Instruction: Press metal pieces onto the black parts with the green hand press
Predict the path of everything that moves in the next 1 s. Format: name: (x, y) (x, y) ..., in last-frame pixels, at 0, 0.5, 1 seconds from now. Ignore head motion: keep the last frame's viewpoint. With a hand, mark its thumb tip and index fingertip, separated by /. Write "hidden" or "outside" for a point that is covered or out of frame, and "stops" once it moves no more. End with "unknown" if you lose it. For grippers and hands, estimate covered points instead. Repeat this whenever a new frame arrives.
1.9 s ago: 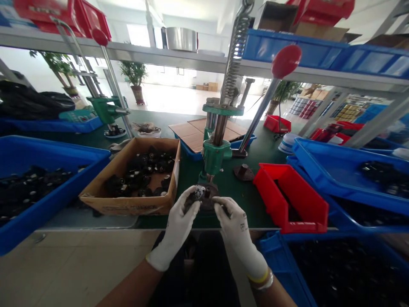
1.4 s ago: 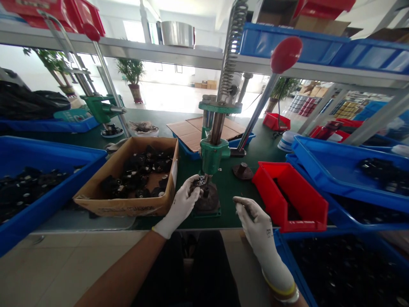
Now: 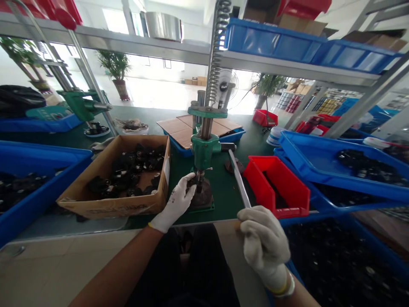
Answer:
press lever with red knob: (243, 189) (236, 187) (261, 162)
right hand: (245, 226)/(240, 230) (236, 224)/(233, 232) (271, 176)/(298, 145)

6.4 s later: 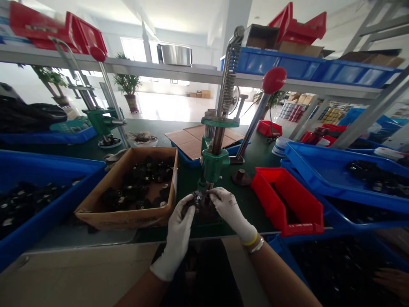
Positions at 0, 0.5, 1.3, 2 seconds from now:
black part with metal plate: (197, 200) (201, 191) (203, 194) (202, 196)
left hand: (194, 205)/(192, 197) (203, 195)/(203, 187) stops
right hand: (211, 195)/(205, 194) (225, 200)/(219, 197) (271, 56)/(255, 76) unknown

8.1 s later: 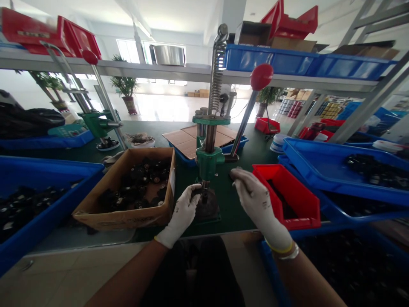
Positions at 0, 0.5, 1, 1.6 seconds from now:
press lever with red knob: (248, 112) (253, 117) (247, 156) (241, 196)
right hand: (238, 179)/(232, 171) (252, 68)/(252, 89) unknown

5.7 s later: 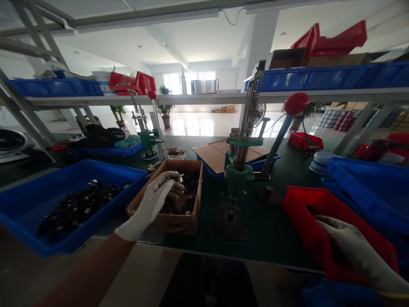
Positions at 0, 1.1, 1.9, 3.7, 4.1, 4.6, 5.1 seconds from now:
press lever with red knob: (282, 136) (282, 136) (282, 136) (300, 200) (280, 222) (274, 219) (303, 201)
black part with metal plate: (177, 182) (199, 208) (220, 214) (225, 209) stops
left hand: (177, 180)/(178, 179) (199, 212)/(195, 194) (222, 218)/(217, 207) (225, 211)/(225, 201) stops

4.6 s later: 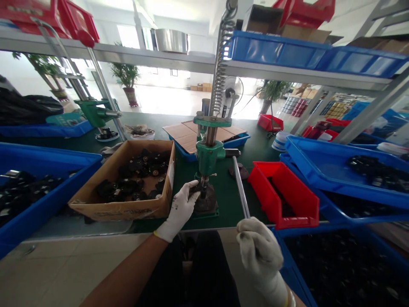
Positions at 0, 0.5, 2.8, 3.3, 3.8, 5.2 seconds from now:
press lever with red knob: (242, 191) (267, 172) (254, 105) stops
black part with metal plate: hidden hidden hidden hidden (134, 153) (188, 221)
left hand: (198, 192)/(198, 182) (200, 190)/(198, 182) (143, 190)/(146, 182) (138, 184)/(142, 177) (131, 156)/(140, 145) (191, 220)/(186, 214)
right hand: (246, 233)/(243, 244) (276, 194)/(297, 171) unknown

